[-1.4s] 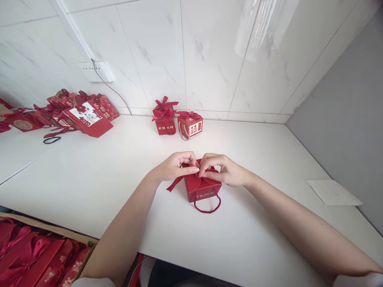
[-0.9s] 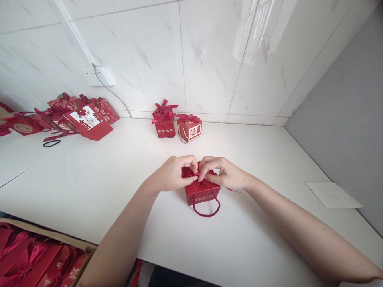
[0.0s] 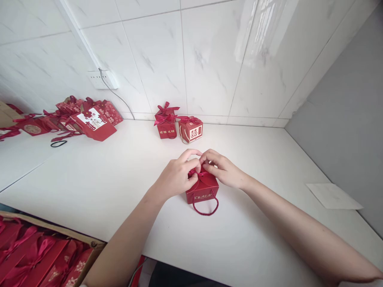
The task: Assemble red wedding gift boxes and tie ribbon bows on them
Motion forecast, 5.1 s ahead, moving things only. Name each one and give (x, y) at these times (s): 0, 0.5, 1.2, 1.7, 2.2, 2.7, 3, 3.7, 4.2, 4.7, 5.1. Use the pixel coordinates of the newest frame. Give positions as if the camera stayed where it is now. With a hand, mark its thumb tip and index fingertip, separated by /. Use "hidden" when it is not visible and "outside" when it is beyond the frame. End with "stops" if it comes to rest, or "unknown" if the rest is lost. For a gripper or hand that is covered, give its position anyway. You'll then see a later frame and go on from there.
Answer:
left hand: (194, 172)/(197, 175) (194, 172)/(195, 175) (193, 172)/(195, 175) (193, 174)/(195, 171) (191, 173)/(189, 173) (190, 173)/(181, 175) (189, 175)/(181, 176) (186, 168)/(193, 156) (197, 168)/(199, 168) (201, 172)/(202, 173) (189, 171)/(191, 169)
right hand: (207, 166)/(201, 168) (204, 171)/(204, 172) (205, 171)/(202, 172) (201, 169)/(203, 172) (201, 170)/(204, 173) (205, 170)/(209, 171) (212, 168)/(212, 168) (216, 162)/(213, 164) (208, 170)/(210, 172) (210, 165)/(212, 169) (211, 169)/(214, 174)

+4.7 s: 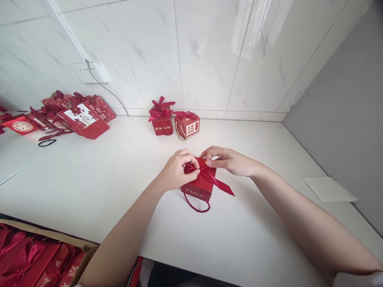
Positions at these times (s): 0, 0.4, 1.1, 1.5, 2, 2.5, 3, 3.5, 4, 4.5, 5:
red gift box with satin ribbon and cord handle: (198, 179) (198, 179) (197, 179) (197, 179) (198, 176) (200, 175) (200, 177) (200, 179) (196, 183) (196, 183) (191, 176)
left hand: (198, 171)/(198, 171) (185, 170)/(187, 167) (190, 168)/(185, 170) (192, 165)/(184, 174) (192, 165)/(180, 172) (189, 163)/(181, 172) (188, 164)/(187, 173) (191, 165)/(182, 171) (198, 170)/(193, 171) (198, 172)/(193, 173) (189, 166)/(190, 168)
right hand: (207, 163)/(209, 167) (208, 168)/(211, 172) (208, 162)/(211, 173) (207, 162)/(212, 173) (210, 160)/(213, 170) (214, 159)/(218, 168) (215, 154)/(218, 170) (210, 158)/(204, 169) (209, 160)/(207, 173) (209, 150)/(203, 152) (216, 165)/(214, 168)

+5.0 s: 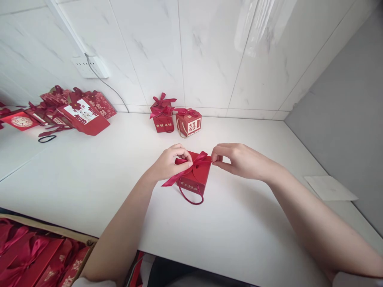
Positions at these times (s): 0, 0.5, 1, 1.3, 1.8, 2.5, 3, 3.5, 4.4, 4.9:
left hand: (191, 163)/(192, 165) (192, 164)/(191, 165) (191, 164)/(191, 165) (191, 165)/(191, 165) (189, 162)/(189, 162) (183, 176)/(182, 183) (184, 173)/(185, 178) (177, 176)/(171, 185) (195, 155)/(184, 166) (193, 153)/(183, 165)
right hand: (218, 162)/(217, 165) (212, 176)/(216, 168) (213, 158)/(219, 178) (214, 173)/(219, 183) (217, 179)/(219, 184) (208, 155)/(208, 159) (211, 150)/(218, 163) (210, 151)/(200, 159) (208, 154)/(216, 163) (208, 155)/(216, 164)

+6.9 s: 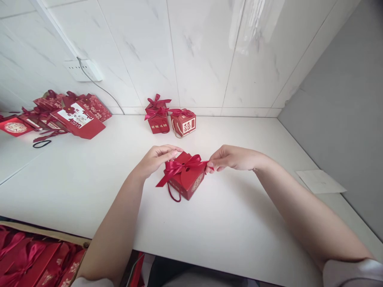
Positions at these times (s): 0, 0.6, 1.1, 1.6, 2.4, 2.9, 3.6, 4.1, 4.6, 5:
red gift box with satin ribbon and cord handle: (186, 175) (190, 178) (190, 178) (190, 179) (194, 174) stops
left hand: (178, 152)/(177, 164) (179, 184)/(176, 184) (181, 169)/(173, 181) (181, 169)/(173, 180) (186, 163)/(178, 174) (189, 164)/(177, 173) (187, 163)/(175, 172) (187, 164)/(177, 172) (177, 164)/(175, 171) (183, 163)/(175, 172)
right hand: (207, 167)/(210, 175) (206, 167)/(208, 174) (210, 171)/(217, 173) (213, 173)/(216, 177) (212, 165)/(211, 176) (212, 172)/(211, 181) stops

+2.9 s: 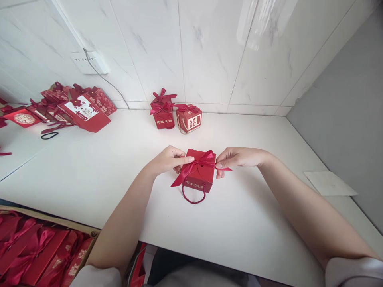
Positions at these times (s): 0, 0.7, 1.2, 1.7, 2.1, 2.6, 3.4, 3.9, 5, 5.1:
left hand: (195, 160)/(183, 168) (192, 159)/(180, 167) (193, 159)/(182, 167) (182, 159)/(180, 166) (189, 158)/(180, 167) (195, 160)/(184, 166) (181, 158)/(180, 166) (191, 158)/(181, 167) stops

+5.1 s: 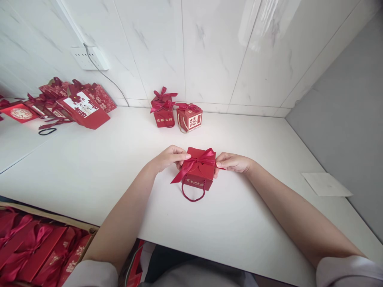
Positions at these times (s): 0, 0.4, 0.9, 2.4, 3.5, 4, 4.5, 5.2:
left hand: (191, 157)/(180, 165) (185, 155)/(180, 164) (190, 156)/(180, 165) (180, 157)/(182, 161) (178, 166)/(172, 178) (185, 157)/(180, 170) (189, 164)/(185, 174) (186, 169)/(184, 178)
right hand: (216, 165)/(215, 174) (217, 165)/(215, 174) (217, 165)/(215, 174) (219, 165)/(217, 173) (223, 133)/(216, 142) (220, 150)/(213, 148) (219, 157)/(224, 162) (217, 156)/(223, 164)

